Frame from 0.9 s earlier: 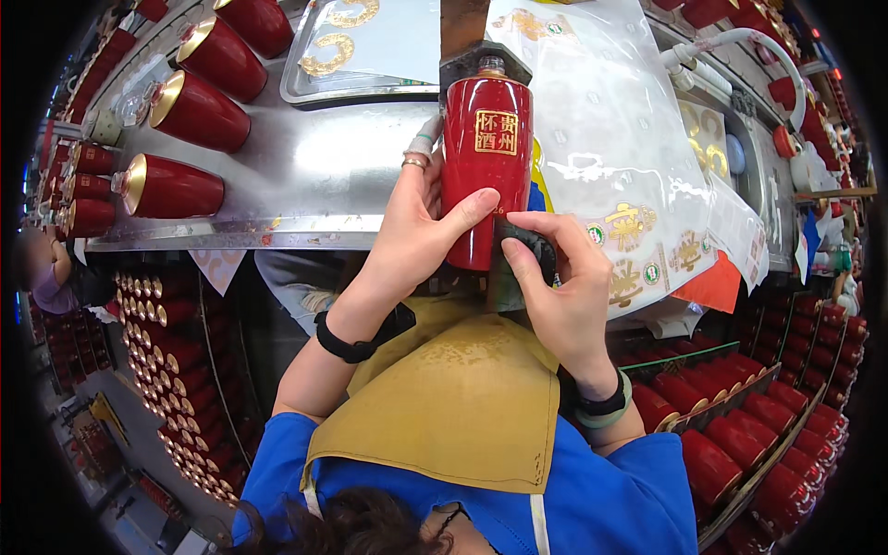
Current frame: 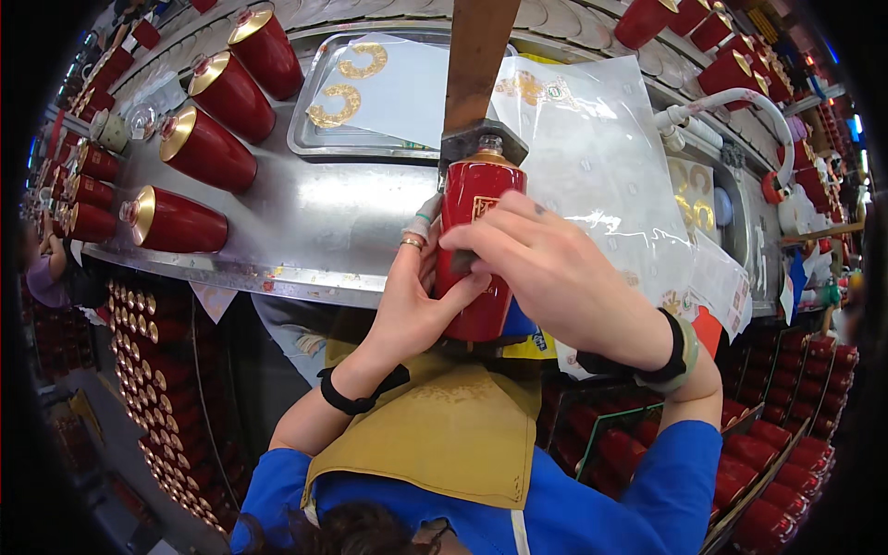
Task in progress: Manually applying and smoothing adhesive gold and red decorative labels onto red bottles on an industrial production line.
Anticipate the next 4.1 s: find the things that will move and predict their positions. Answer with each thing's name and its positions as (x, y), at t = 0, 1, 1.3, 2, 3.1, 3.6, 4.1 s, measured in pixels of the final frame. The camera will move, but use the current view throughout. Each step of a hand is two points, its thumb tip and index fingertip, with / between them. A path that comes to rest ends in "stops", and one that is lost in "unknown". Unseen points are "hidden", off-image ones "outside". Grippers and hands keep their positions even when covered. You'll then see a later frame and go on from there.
red bottle with gold square label: (480, 247) (473, 243) (479, 245) (480, 249) (682, 536) outside (760, 541)
small dark squeegee: (463, 259) (465, 260) (518, 108) hidden hidden hidden hidden
left hand: (486, 277)/(443, 199) (338, 227)/(410, 201) (386, 195)/(448, 187) (431, 206)/(446, 182) (536, 486)/(649, 323) unknown
right hand: (491, 271)/(461, 246) (503, 280)/(480, 281) (544, 131)/(532, 111) (530, 180)/(518, 171) (734, 545)/(748, 536) unknown

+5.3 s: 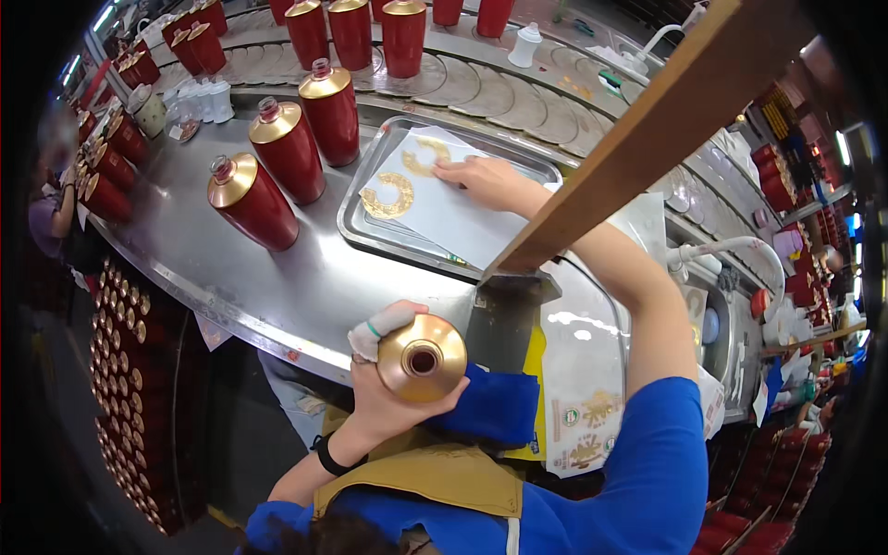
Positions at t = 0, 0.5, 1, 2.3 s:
plain red bottle with gold shoulder: (420, 364) (428, 360) (387, 327) (404, 368)
small dark squeegee: hidden hidden (636, 246) (563, 378)
gold C-shaped decal: (425, 155) (489, 180) (593, 246) (492, 424)
left hand: (459, 379)/(403, 310) (468, 385)/(413, 314) (399, 311)/(404, 260) (439, 366)/(368, 291)
right hand: (463, 185)/(438, 173) (499, 179)/(515, 175) (604, 225)/(594, 221) (512, 364)/(521, 316)

